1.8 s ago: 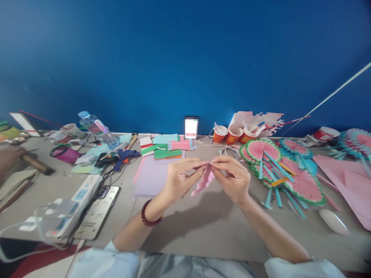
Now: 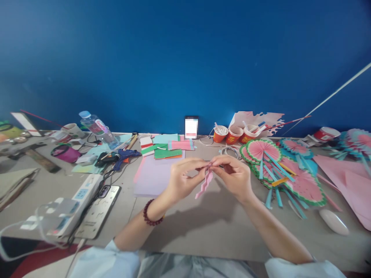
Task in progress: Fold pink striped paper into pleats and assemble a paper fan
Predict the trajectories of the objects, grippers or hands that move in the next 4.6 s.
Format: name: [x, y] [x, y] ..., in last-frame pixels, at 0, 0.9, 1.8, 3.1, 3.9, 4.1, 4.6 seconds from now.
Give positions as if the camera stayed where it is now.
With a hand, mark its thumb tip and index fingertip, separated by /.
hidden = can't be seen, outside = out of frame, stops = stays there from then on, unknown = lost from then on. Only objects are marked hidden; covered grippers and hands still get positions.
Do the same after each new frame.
pink pleated paper with light blue edges: [206, 180] [206, 184] [203, 185] [198, 171] [201, 166] [200, 166] [201, 159]
left hand: [208, 169]/[212, 167] [208, 170]/[211, 169] [205, 162]/[201, 163] [189, 153]/[187, 151] [187, 156]/[188, 152] [186, 155]/[187, 151] [204, 160]/[206, 159]
right hand: [212, 168]/[214, 167] [211, 168]/[214, 166] [206, 168]/[205, 164] [211, 165]/[209, 164] [216, 159]/[215, 157] [215, 160]/[214, 157] [207, 158]/[207, 158]

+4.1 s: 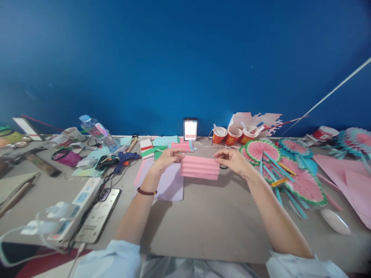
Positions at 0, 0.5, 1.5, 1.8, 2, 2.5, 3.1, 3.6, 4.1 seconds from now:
pink pleated paper with light blue edges: [200, 168] [200, 160] [201, 170] [204, 163] [205, 162] [203, 171] stops
left hand: [186, 156]/[187, 152] [203, 161]/[206, 161] [192, 157]/[193, 155] [193, 162]/[197, 163] [193, 164]/[196, 166] [195, 177]/[198, 179] stops
right hand: [215, 161]/[214, 158] [207, 159]/[207, 159] [217, 167]/[217, 168] [218, 161]/[218, 163] [218, 164]/[214, 165] [216, 177]/[212, 179] [216, 173]/[214, 174] stops

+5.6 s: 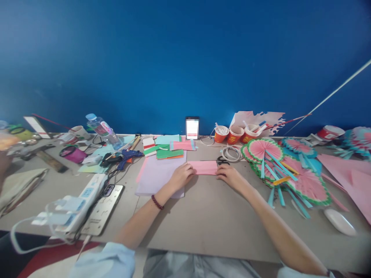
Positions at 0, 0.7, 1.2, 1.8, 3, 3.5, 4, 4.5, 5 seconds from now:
pink pleated paper with light blue edges: [203, 168] [206, 171] [207, 173] [208, 170] [208, 172] [207, 174] [209, 168] [210, 167] [212, 166]
left hand: [195, 174]/[196, 174] [210, 178]/[208, 171] [212, 165]/[213, 166] [210, 163]/[213, 165] [207, 162]/[209, 165] [207, 165]/[212, 165] [203, 163]/[207, 165] [202, 163]/[207, 160] [198, 161]/[202, 158]
right hand: [218, 175]/[214, 176] [216, 172]/[212, 174] [215, 165]/[213, 161] [214, 163]/[213, 160] [217, 155]/[217, 154] [212, 163]/[213, 163] [217, 159]/[221, 161] [219, 158]/[223, 160] [223, 155]/[227, 156]

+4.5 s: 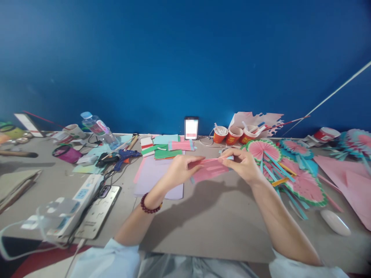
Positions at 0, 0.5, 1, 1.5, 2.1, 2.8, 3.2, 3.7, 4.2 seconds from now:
pink pleated paper with light blue edges: [210, 169] [212, 168] [214, 171] [213, 169] [211, 171] [207, 175] [206, 176] [210, 170] [210, 169]
left hand: [202, 165]/[207, 161] [198, 162]/[202, 159] [197, 161]/[202, 161] [196, 159]/[200, 155] [195, 163]/[200, 161] [202, 166]/[202, 169] [200, 166]/[201, 169] [197, 163]/[198, 162] [196, 163]/[197, 159]
right hand: [220, 159]/[224, 161] [224, 157]/[228, 158] [222, 158]/[227, 159] [223, 157]/[226, 157] [220, 156]/[219, 157] [213, 159]/[214, 163] [212, 160]/[214, 165] [219, 154]/[220, 157] [219, 155]/[218, 156]

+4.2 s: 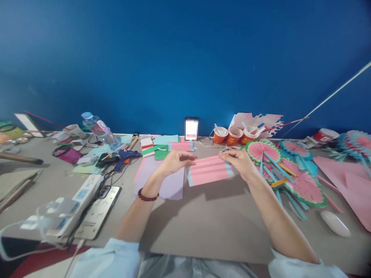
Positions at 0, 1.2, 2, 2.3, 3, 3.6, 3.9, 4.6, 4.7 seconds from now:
pink pleated paper with light blue edges: [210, 170] [203, 150] [204, 160] [204, 159] [202, 163] stops
left hand: [196, 163]/[197, 160] [190, 160]/[196, 159] [184, 163]/[189, 166] [189, 161]/[193, 163] [195, 168]/[197, 169] [197, 169]/[198, 169] [197, 170]/[197, 172] stops
right hand: [219, 155]/[218, 156] [211, 160]/[205, 155] [213, 161]/[212, 158] [216, 158]/[215, 161] [214, 168]/[211, 169] stops

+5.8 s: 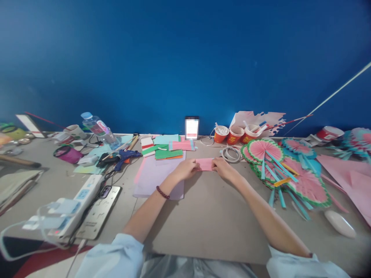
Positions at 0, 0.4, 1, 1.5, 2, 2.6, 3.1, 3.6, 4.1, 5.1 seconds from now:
pink pleated paper with light blue edges: [204, 164] [204, 164] [207, 163] [207, 169] [208, 169] [210, 168] stops
left hand: [200, 170]/[199, 171] [204, 171]/[203, 171] [202, 165]/[204, 166] [211, 164]/[213, 165] [211, 163]/[213, 163] [211, 164]/[215, 165] [211, 167]/[216, 167] [211, 166]/[215, 167] [212, 167]/[216, 166] [208, 163]/[212, 164]
right hand: [214, 168]/[212, 170] [214, 168]/[212, 169] [215, 161]/[213, 162] [212, 162]/[213, 154] [213, 161]/[214, 157] [213, 164]/[216, 162] [214, 165]/[217, 166] [212, 170]/[212, 164] [216, 163]/[216, 164] [216, 166]/[216, 153]

